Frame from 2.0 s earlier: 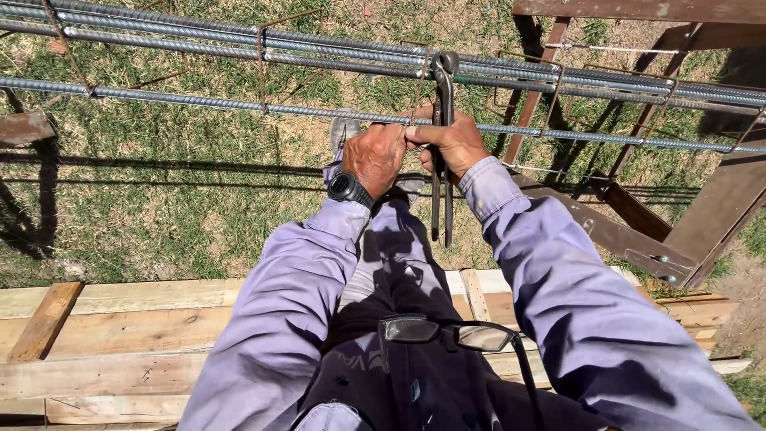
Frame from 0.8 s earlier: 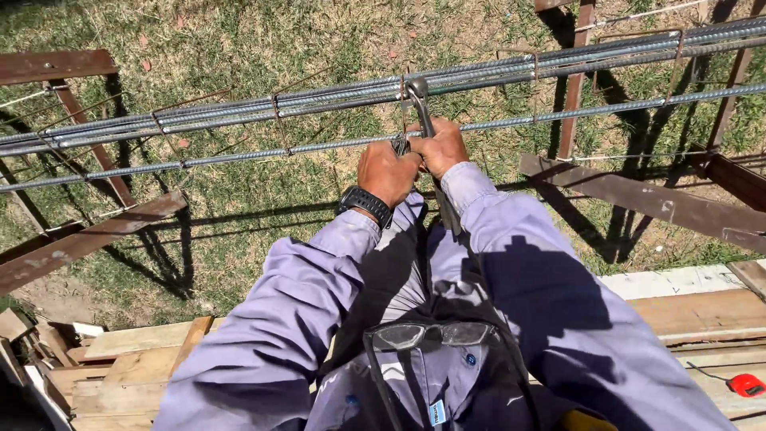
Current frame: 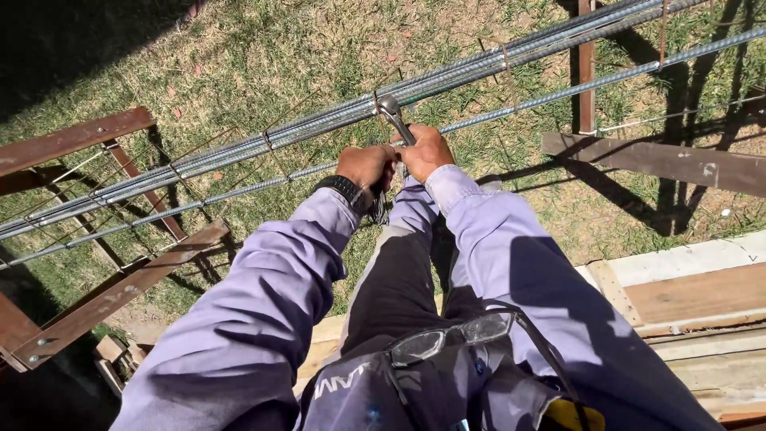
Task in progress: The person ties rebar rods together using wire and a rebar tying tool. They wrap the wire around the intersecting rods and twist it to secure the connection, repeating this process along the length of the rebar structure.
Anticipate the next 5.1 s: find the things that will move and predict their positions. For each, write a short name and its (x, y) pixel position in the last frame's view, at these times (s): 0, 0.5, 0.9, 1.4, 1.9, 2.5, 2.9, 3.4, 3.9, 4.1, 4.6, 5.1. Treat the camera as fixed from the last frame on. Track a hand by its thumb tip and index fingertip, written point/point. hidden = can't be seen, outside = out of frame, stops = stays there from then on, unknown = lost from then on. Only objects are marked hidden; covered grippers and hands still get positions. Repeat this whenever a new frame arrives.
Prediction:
long steel tying pincers: (406, 136) (420, 148) (447, 168) (444, 245) (411, 241) (412, 215) (412, 237) (415, 207) (401, 233) (419, 221) (422, 236) (463, 273)
bundle of tie wire: (382, 199) (390, 200) (388, 205) (388, 208) (384, 210) (377, 190) (405, 207) (420, 180) (386, 197) (388, 195) (416, 196) (455, 235)
left hand: (396, 162)/(393, 168) (385, 168)/(394, 158) (389, 172)/(398, 161) (388, 172)/(392, 166) (388, 177)/(389, 175) (420, 188)/(385, 195) (426, 190)/(417, 195) (450, 204)/(413, 195) (409, 223)/(407, 213) (435, 206)/(400, 196) (427, 191)/(429, 197) (468, 219)/(467, 222)
right hand: (390, 149)/(394, 143) (391, 150)/(398, 142) (426, 181)/(429, 154) (444, 265)/(441, 243) (404, 262)/(406, 238) (437, 252)/(438, 246) (409, 291)/(411, 285) (421, 256)/(424, 255) (393, 284)/(406, 292) (426, 267)/(435, 267) (420, 283)/(426, 287) (449, 329)/(459, 316)

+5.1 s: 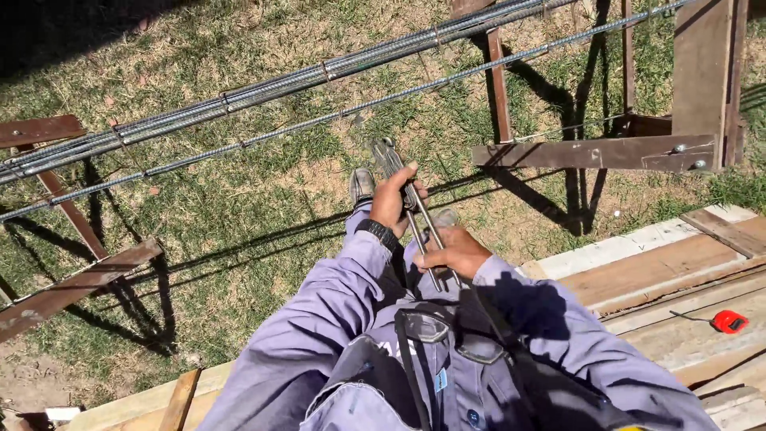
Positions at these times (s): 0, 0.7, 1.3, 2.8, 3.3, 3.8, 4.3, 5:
long steel tying pincers: (416, 215) (599, 254) (611, 241) (645, 133) (499, 73) (461, 54) stops
bundle of tie wire: (407, 184) (483, 198) (526, 222) hidden (403, 172) hidden hidden hidden
left hand: (418, 165)/(417, 174) (507, 200)/(499, 186) (559, 208)/(532, 198) (543, 192)/(555, 200) (405, 167)/(411, 163) (420, 115)/(414, 97) (429, 106)/(429, 100) (428, 95)/(427, 82)
right hand: (408, 265)/(416, 257) (582, 222)/(570, 222) (602, 219)/(581, 217) (609, 114)/(603, 128) (470, 68)/(468, 61) (441, 70)/(444, 59) stops

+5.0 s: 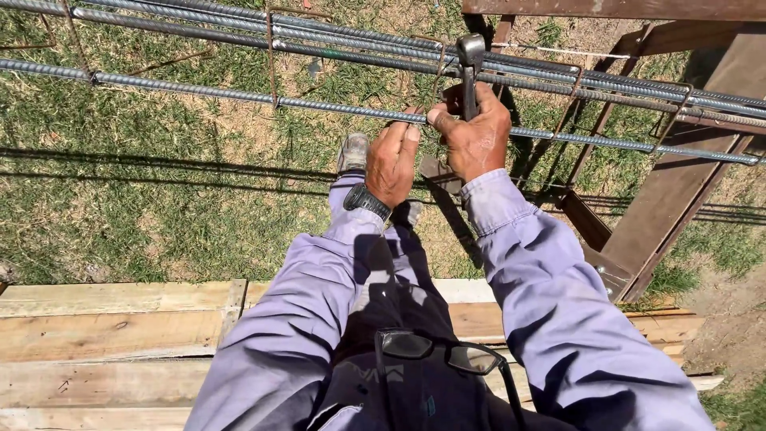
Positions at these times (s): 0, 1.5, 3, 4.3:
long steel tying pincers: (469, 108) (454, 157) (462, 146) (457, 149)
left hand: (410, 130)/(415, 108) (425, 138)/(417, 132) (425, 128)/(412, 123) (415, 138)/(420, 114)
right hand: (433, 114)/(448, 98) (417, 147)/(426, 135) (445, 111)/(453, 125) (421, 126)/(431, 120)

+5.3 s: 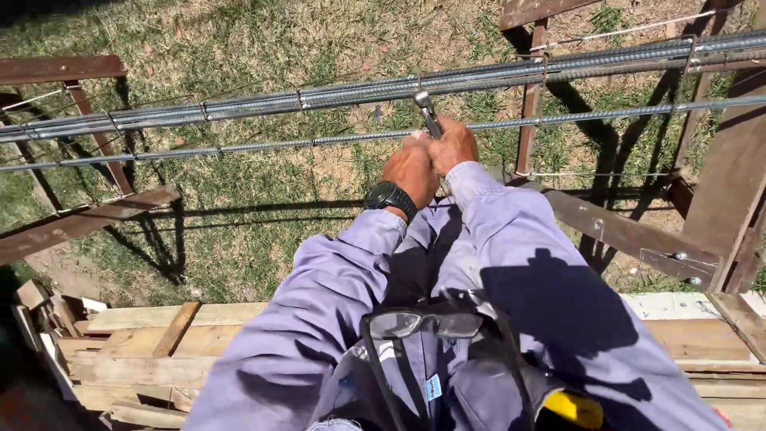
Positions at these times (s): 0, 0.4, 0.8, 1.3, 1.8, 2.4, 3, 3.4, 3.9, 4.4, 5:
long steel tying pincers: (438, 141) (437, 140) (441, 141) (474, 228) (424, 230) (424, 222) (421, 208) (408, 228) (426, 209) (414, 222) (419, 232)
bundle of tie wire: hidden (388, 204) (403, 209) (398, 205) (401, 204) (403, 209) (412, 174) (410, 224) (434, 186) (412, 211) (418, 227)
left hand: (436, 173)/(423, 151) (430, 155)/(425, 168) (410, 165)/(425, 149) (410, 161)/(418, 151) (412, 161)/(418, 153) (413, 164)/(416, 153) (447, 187)/(412, 178) (430, 183)/(422, 196) (458, 201)/(427, 193) (433, 211)/(430, 208) (441, 204)/(442, 203)
right hand: (421, 136)/(427, 133) (420, 141)/(428, 138) (421, 143)/(430, 136) (458, 245)/(459, 253) (417, 241)/(426, 225) (416, 229)/(410, 238) (431, 239)/(435, 227) (378, 264)/(385, 265) (412, 248)/(422, 249) (392, 262)/(401, 275) (405, 282)/(399, 283)

